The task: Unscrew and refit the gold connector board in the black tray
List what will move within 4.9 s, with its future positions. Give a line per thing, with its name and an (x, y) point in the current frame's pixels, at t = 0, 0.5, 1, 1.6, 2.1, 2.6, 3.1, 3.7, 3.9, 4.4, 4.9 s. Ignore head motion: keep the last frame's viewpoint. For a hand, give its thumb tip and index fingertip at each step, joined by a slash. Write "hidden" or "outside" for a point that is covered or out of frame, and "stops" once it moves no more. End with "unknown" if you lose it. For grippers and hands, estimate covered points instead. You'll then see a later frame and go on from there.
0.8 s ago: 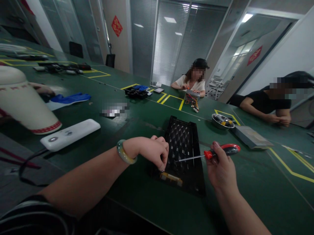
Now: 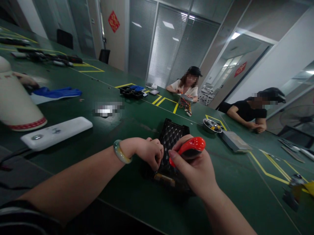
red and black screwdriver: (187, 150) (184, 151) (186, 152) (184, 150) (185, 148) (185, 147) (199, 140) (197, 139) (202, 138) (208, 137) (217, 153)
left hand: (156, 170)/(159, 164) (156, 170)/(159, 163) (156, 171)/(156, 165) (156, 170)/(156, 166) (157, 170)/(158, 166) (156, 170)/(157, 167) (158, 171)/(155, 168) (166, 165)/(167, 162) (169, 167)/(173, 162) (175, 165)/(174, 163) (177, 166)/(178, 169)
right hand: (170, 153)/(175, 152) (169, 153)/(173, 152) (168, 158)/(176, 147) (169, 159)/(174, 144) (173, 157)/(179, 136) (175, 156)/(181, 133) (193, 142)/(195, 129) (192, 139)/(195, 129) (198, 135)/(202, 126) (206, 132)/(211, 125) (217, 147)/(220, 142)

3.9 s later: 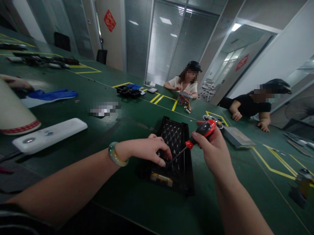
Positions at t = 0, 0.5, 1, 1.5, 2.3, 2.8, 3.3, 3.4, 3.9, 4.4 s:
red and black screwdriver: (198, 135) (205, 133) (216, 150) (213, 154) (211, 156) (208, 155) stops
left hand: (165, 167)/(170, 161) (171, 164)/(171, 162) (174, 165)/(175, 168) (173, 175)/(171, 174) (174, 175)/(171, 175) (173, 178)/(172, 178) (174, 179)/(172, 178) (174, 178)/(171, 178) (172, 175)/(170, 176) (172, 178)/(169, 177)
right hand: (194, 132)/(198, 122) (202, 128)/(208, 120) (215, 144)/(219, 138) (212, 150)/(214, 142) (210, 151)/(214, 143) (207, 150)/(210, 143) stops

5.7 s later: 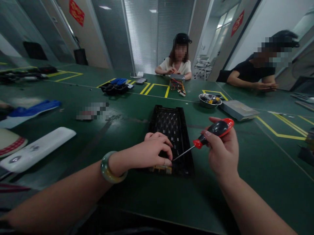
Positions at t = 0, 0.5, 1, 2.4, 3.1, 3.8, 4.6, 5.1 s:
red and black screwdriver: (210, 135) (208, 141) (208, 144) (201, 136) (231, 127) (204, 127) (200, 135) (199, 135)
left hand: (171, 164)/(170, 161) (167, 160)/(169, 164) (167, 161)/(168, 164) (166, 162)/(167, 163) (167, 161)/(168, 165) (164, 142)/(167, 144) stops
right hand: (205, 131)/(211, 120) (201, 139)/(211, 123) (199, 142)/(210, 123) (190, 147)/(199, 122) (213, 130)/(233, 108) (195, 131)/(208, 116) (201, 132)/(201, 128) (200, 132)/(200, 128)

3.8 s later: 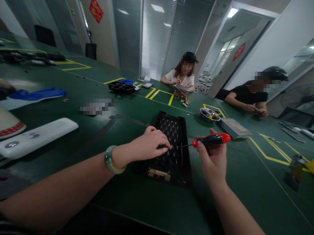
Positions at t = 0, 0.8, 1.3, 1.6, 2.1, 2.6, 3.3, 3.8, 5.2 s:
red and black screwdriver: (207, 141) (201, 147) (200, 147) (201, 147) (199, 148) (200, 149) (201, 150) (203, 149) (204, 148)
left hand: (167, 149)/(170, 151) (168, 150)/(169, 153) (168, 151)/(169, 153) (168, 151)/(169, 153) (173, 163)/(172, 165) (171, 174)/(172, 172) (173, 176)/(172, 174) (173, 175)/(174, 177) (173, 173)/(173, 175)
right hand: (198, 143)/(211, 131) (203, 145)/(202, 141) (202, 145)/(201, 141) (202, 144)/(201, 140) (203, 146)/(202, 143) (203, 146)/(203, 144) (204, 147)/(202, 145) (205, 146)/(204, 143) (204, 145)/(205, 142)

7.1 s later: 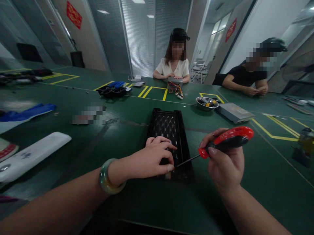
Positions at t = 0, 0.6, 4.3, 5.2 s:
red and black screwdriver: (220, 144) (221, 152) (205, 149) (210, 143)
left hand: (173, 169)/(172, 168) (173, 168)/(172, 169) (173, 179)/(172, 172) (174, 179)/(172, 171)
right hand: (209, 148)/(218, 135) (205, 156)/(215, 145) (201, 153)/(200, 133) (200, 144)/(204, 130)

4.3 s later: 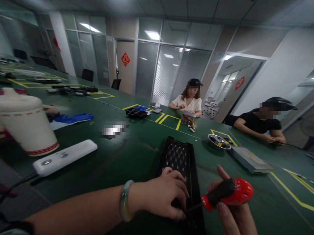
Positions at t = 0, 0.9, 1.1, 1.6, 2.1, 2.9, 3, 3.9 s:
red and black screwdriver: (223, 195) (227, 190) (231, 193) (226, 193) (232, 196) (233, 198) (236, 201) (234, 198)
right hand: (221, 198)/(217, 177) (218, 188)/(220, 174) (222, 191)/(223, 170) (215, 194)/(226, 169) (227, 194)/(225, 172) (222, 190)/(221, 172) (224, 190)/(224, 176) (226, 190)/(228, 190)

